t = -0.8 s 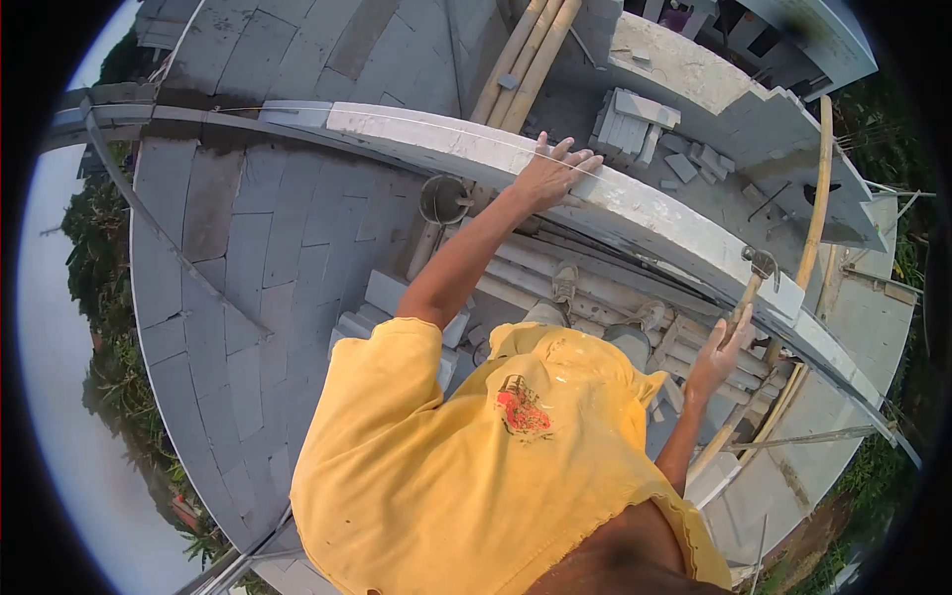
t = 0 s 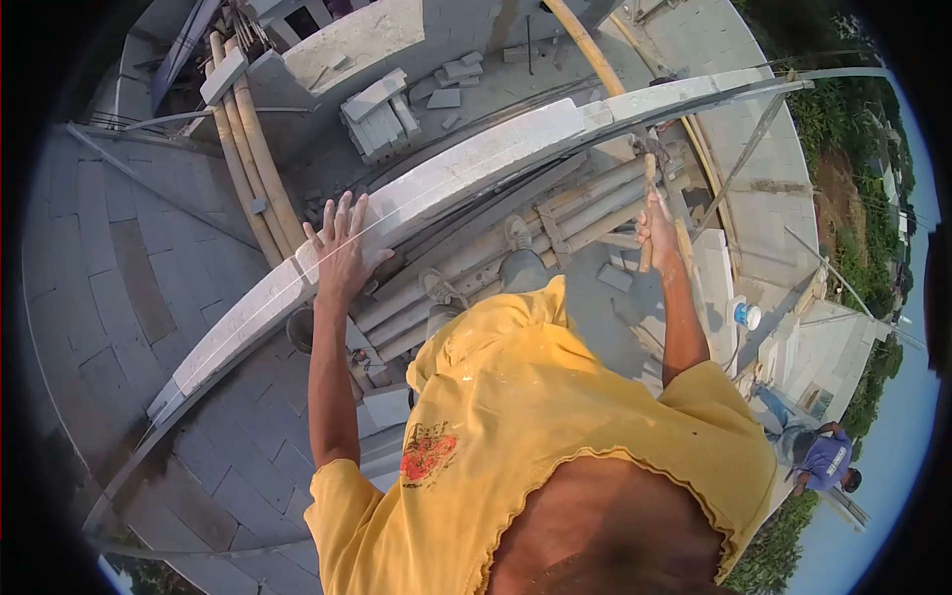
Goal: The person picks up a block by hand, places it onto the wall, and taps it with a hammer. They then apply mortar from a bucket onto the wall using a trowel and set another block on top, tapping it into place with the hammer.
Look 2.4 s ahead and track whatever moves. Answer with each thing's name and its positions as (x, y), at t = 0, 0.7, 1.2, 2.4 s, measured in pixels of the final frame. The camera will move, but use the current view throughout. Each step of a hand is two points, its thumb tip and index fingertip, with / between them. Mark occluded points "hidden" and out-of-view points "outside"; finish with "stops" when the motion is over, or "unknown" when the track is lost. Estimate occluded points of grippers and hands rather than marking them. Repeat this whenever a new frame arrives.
claw hammer with wooden handle: (650, 186) (622, 138) (615, 163) hidden
left hand: (388, 256)/(363, 196) (463, 194)/(451, 142) (462, 196)/(453, 146) (480, 368)/(476, 379)
right hand: (650, 195)/(644, 191) (628, 145)/(622, 141) (615, 167)/(611, 170) (506, 239)/(509, 234)

